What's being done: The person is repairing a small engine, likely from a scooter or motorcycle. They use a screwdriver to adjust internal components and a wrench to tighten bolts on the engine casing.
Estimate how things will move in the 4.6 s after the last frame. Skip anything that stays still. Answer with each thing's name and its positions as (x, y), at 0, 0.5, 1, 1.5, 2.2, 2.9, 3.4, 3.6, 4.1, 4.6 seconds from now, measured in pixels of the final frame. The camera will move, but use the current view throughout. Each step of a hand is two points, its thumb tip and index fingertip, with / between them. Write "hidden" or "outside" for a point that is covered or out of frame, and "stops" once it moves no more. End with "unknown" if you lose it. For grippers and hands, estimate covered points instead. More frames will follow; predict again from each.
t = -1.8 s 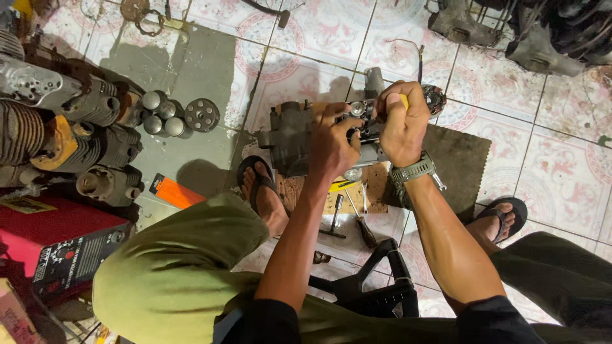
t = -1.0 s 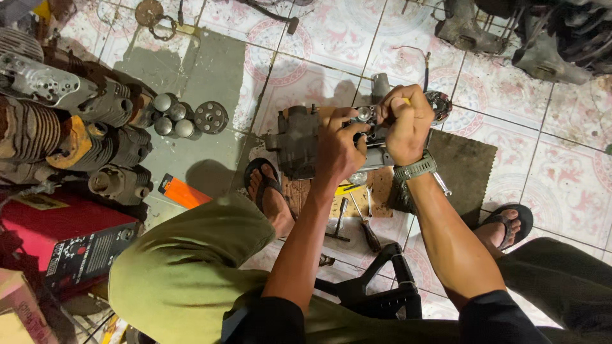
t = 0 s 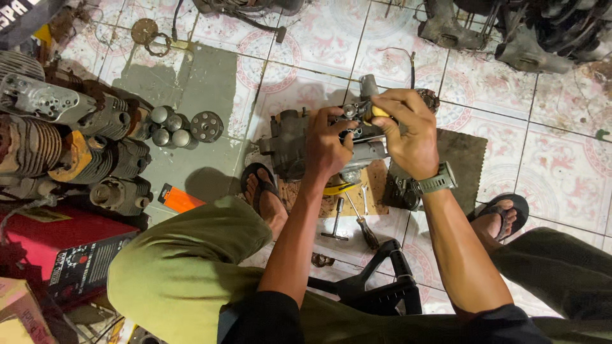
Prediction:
right hand: (373, 117)/(372, 99) (382, 117)/(381, 90) (379, 122)/(379, 94) (378, 120)/(379, 98) (375, 117)/(374, 96) (375, 116)/(373, 93) (380, 115)/(376, 92) (379, 118)/(377, 91) (377, 117)/(373, 94) (382, 115)/(377, 90)

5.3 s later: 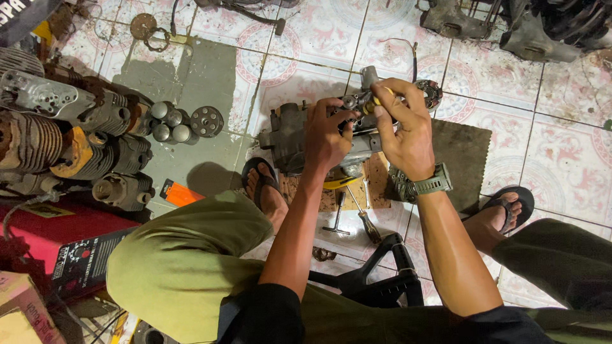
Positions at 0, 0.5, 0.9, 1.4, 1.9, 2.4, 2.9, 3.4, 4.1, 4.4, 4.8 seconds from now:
right hand: (380, 105)/(372, 84) (384, 106)/(376, 81) (385, 107)/(377, 80) (380, 108)/(374, 89) (390, 104)/(382, 81) (387, 103)/(381, 76) (382, 107)/(375, 85) (381, 109)/(375, 81) (381, 110)/(380, 80) (375, 113)/(376, 87) (374, 115)/(375, 87)

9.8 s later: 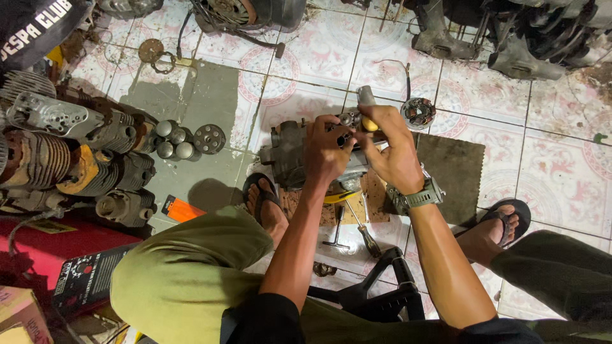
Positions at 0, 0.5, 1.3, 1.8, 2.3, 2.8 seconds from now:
yellow-handled screwdriver: (368, 123) (390, 116) (378, 120) (374, 121) stops
right hand: (359, 133)/(360, 106) (392, 122)/(381, 106) (379, 127)/(375, 107) (372, 128)/(366, 110) (371, 123)/(363, 95) (368, 127)/(364, 102)

